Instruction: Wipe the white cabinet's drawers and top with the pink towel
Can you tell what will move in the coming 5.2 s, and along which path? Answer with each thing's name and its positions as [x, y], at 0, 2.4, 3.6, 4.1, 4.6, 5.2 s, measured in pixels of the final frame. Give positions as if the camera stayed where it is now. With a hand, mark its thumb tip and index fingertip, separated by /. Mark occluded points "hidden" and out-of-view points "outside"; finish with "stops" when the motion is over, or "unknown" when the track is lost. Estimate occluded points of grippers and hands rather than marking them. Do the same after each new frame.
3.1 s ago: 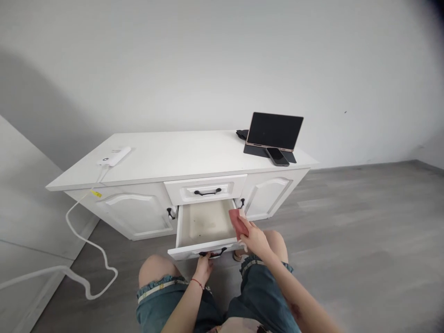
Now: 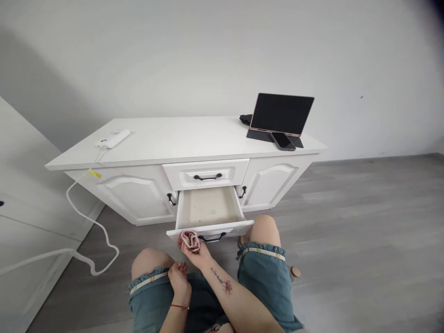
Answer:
pink patterned towel: [190, 241] [244, 218] [227, 237] [200, 270] [202, 261] [212, 243]
left hand: [179, 264]/[177, 262] [227, 208]/[234, 214] [210, 235]/[212, 230] unknown
right hand: [190, 238]/[189, 237] [251, 220]/[251, 217] [240, 219]/[238, 214] [203, 250]/[207, 249] [220, 241]/[216, 236] [231, 232]/[234, 216]

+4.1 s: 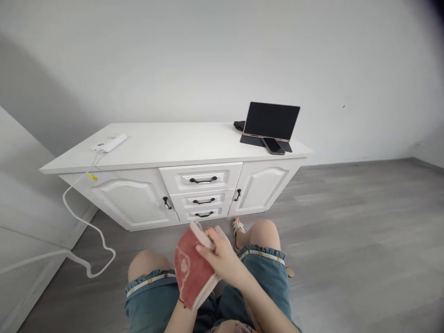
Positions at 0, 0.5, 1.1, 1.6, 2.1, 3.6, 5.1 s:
pink patterned towel: [195, 267] [197, 260] [207, 243] [210, 236] [212, 246] [264, 215] hidden
white drawer with black handle: [202, 178] [202, 178] [202, 178] [202, 178] [202, 178] [201, 178] [204, 195]
right hand: [198, 248]/[203, 248] [214, 240]/[211, 236] [225, 232]/[228, 217] [224, 241]/[218, 220] [223, 248]/[224, 237] [268, 208]/[255, 207] unknown

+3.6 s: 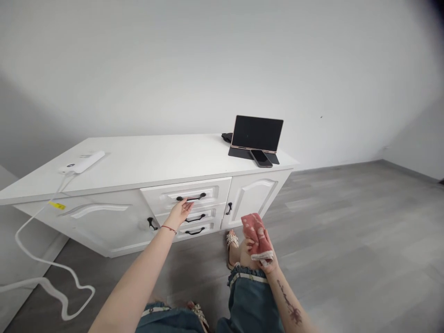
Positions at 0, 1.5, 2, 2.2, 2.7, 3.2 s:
white drawer with black handle: [189, 196] [188, 225] stops
left hand: [187, 198]/[186, 197] [165, 242]/[185, 261] [205, 223]/[201, 256] [208, 230]/[205, 256] [163, 285]/[192, 270] [175, 268]/[172, 277]

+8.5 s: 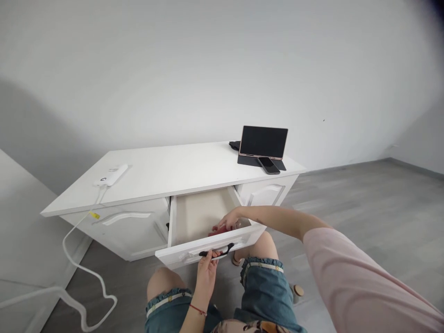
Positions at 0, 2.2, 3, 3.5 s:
pink patterned towel: hidden [204, 233] [195, 235] [189, 237]
white drawer with black handle: [215, 248] hidden [206, 201] [206, 201]

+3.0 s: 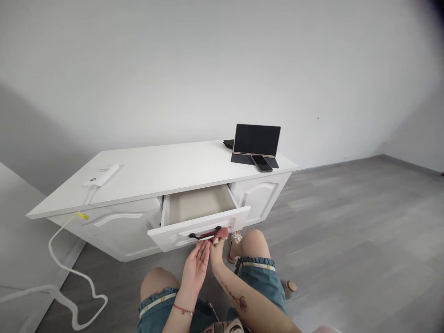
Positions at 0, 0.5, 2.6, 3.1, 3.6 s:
pink patterned towel: [185, 234] [179, 236] [256, 228] stops
left hand: [201, 248]/[201, 242] [176, 268]/[171, 268] [203, 209]/[199, 210] [197, 219]/[199, 220] unknown

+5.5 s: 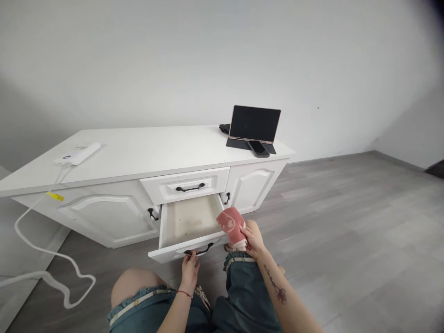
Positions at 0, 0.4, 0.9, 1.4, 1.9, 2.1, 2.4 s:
pink patterned towel: hidden [233, 226] [212, 243] [205, 247] [201, 246] [201, 246] [199, 243]
left hand: [196, 251]/[192, 256] [196, 252]/[192, 256] [212, 248]/[212, 240] [205, 253]/[204, 245] [202, 253]/[202, 248] [201, 250]/[202, 241] [201, 243]/[202, 235]

